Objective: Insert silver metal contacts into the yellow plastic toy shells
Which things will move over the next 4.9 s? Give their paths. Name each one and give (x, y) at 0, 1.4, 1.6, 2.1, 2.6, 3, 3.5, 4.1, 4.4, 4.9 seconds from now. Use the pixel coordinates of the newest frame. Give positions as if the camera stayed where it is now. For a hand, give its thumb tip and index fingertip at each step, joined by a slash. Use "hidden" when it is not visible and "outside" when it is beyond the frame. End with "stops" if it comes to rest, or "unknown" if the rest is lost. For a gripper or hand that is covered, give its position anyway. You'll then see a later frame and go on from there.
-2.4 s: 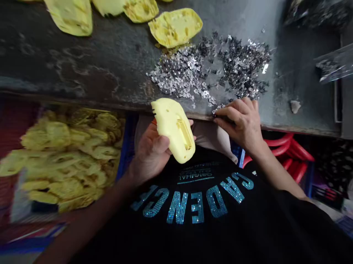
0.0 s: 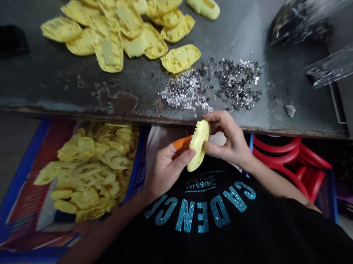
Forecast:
yellow plastic toy shell: (198, 145) (193, 142) (194, 145) (195, 146) (193, 144) (196, 144) (192, 142) (90, 149) hidden hidden
yellow plastic toy shell: (181, 59) (181, 59) (181, 59) (181, 59) (181, 59) (181, 59) (181, 59) (176, 57) (182, 56) (182, 159)
left hand: (194, 149)/(197, 137) (178, 131)/(200, 126) (178, 132)/(202, 132) (181, 131)/(204, 132) (176, 131)/(202, 130) (187, 148)/(194, 127) (190, 155)/(191, 135) (66, 153)/(97, 141) (88, 149)/(112, 146) (199, 169)/(202, 158)
right hand: (203, 143)/(204, 122) (202, 141)/(204, 135) (207, 142)/(206, 137) (207, 143)/(202, 138) (210, 142)/(199, 138) (203, 145)/(198, 119) (197, 137)/(193, 116) (189, 69)/(176, 58) (198, 57)/(189, 55) (198, 149)/(197, 149)

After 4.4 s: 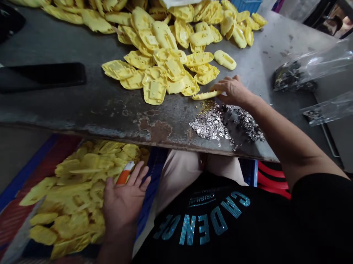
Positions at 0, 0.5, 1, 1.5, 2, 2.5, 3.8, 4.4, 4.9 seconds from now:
yellow plastic toy shell: (207, 95) (216, 189) (226, 171) (212, 171) (224, 169) (225, 170) (225, 184) (227, 182) (228, 184)
small silver metal contact: hidden hidden hidden hidden hidden (264, 144) (231, 161) (237, 161) (238, 164)
left hand: (116, 172)/(135, 168) (226, 198)/(226, 186) (210, 148)/(227, 158) (203, 153)/(217, 156) (217, 152)/(219, 152) (218, 152)/(220, 154) (216, 154)/(236, 162) (221, 153)/(236, 156) (221, 155)/(240, 160)
right hand: (220, 96)/(212, 93) (226, 178)/(222, 177) (247, 139)/(245, 138) (269, 141)/(267, 138) (269, 139)/(266, 138) (267, 143)/(264, 143) (237, 168)/(232, 163) (241, 168)/(235, 165) (247, 174)/(238, 169)

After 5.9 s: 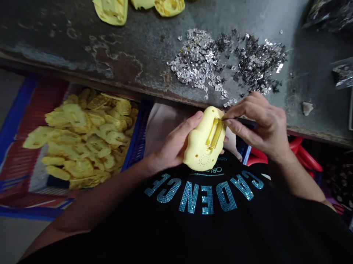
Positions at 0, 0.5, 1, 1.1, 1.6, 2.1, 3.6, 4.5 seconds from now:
yellow plastic toy shell: (205, 139) (210, 139) (210, 139) (210, 139) (211, 139) (210, 138) (213, 138) (212, 142)
left hand: (202, 112)/(226, 121) (204, 111)/(230, 121) (208, 114)/(231, 120) (208, 113)/(230, 118) (209, 112)/(232, 120) (205, 111)/(224, 110) (213, 111)/(228, 111) (217, 120)/(222, 119)
right hand: (224, 123)/(226, 124) (231, 120)/(233, 127) (229, 121)/(230, 126) (229, 121)/(229, 126) (231, 121)/(228, 121) (227, 132)/(223, 119) (235, 121)/(232, 120) (224, 125)/(218, 115)

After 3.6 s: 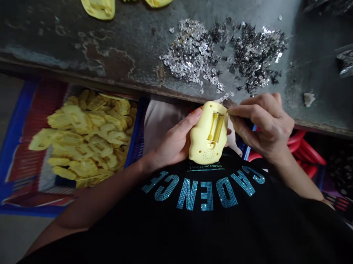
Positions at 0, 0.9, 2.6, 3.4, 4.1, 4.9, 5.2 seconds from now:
yellow plastic toy shell: (209, 133) (207, 137) (223, 140) (222, 139) (179, 108) (191, 116) (195, 119)
left hand: (207, 105)/(224, 105) (211, 114)/(217, 113) (227, 172)/(234, 123) (208, 155)/(218, 128) (155, 100)/(191, 98) (177, 102)/(200, 97) (182, 101)/(204, 102)
right hand: (231, 115)/(228, 113) (219, 119)/(212, 109) (232, 134)/(237, 114) (229, 125)/(232, 108) (240, 94)/(238, 95) (232, 107)/(233, 109) (234, 109)/(234, 110)

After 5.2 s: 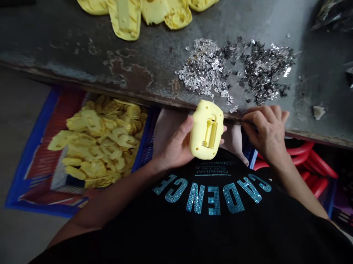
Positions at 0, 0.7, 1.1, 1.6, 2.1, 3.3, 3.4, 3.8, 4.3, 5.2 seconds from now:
yellow plastic toy shell: (207, 130) (211, 138) (211, 139) (211, 140) (210, 139) (221, 144) (220, 141) (215, 130) (211, 129) (208, 133)
small silver metal contact: (240, 121) (220, 127) (218, 129) (215, 128) (215, 126) hidden hidden hidden hidden hidden
small silver metal contact: hidden hidden hidden hidden hidden hidden hidden (250, 112) (236, 125) (218, 125)
left hand: (196, 114)/(215, 113) (201, 124)/(216, 121) (205, 127)/(220, 122) stops
right hand: (243, 119)/(243, 121) (222, 132)/(221, 132) (218, 136)/(218, 136) (211, 136)/(219, 131) (216, 132)/(216, 130) (222, 141)/(228, 117) (228, 141)/(234, 114) (254, 112)/(251, 111) (238, 127)/(236, 126) (226, 130)/(216, 130)

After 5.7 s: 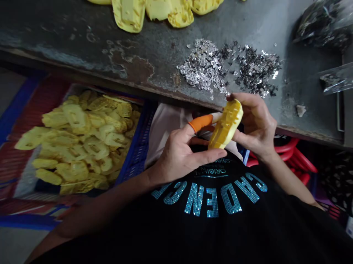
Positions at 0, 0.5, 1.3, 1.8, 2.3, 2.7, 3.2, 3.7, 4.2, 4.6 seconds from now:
yellow plastic toy shell: (226, 125) (236, 130) hidden hidden hidden hidden hidden hidden hidden hidden
yellow plastic toy shell: (180, 14) (180, 14) (181, 17) outside (212, 128) (205, 124) (218, 127) (217, 132) stops
small silver metal contact: hidden hidden hidden hidden hidden (251, 105) (240, 113) (229, 114) (232, 112) (231, 115)
left hand: (223, 155)/(218, 115) (229, 158)/(236, 130) unknown
right hand: (224, 134)/(231, 99) (228, 142)/(248, 100) (196, 33)/(187, 27) outside (205, 158)/(190, 158) (257, 106)/(253, 104) (242, 116)/(243, 116) (234, 121)/(229, 118) (235, 120)/(232, 117) (237, 122)/(230, 120)

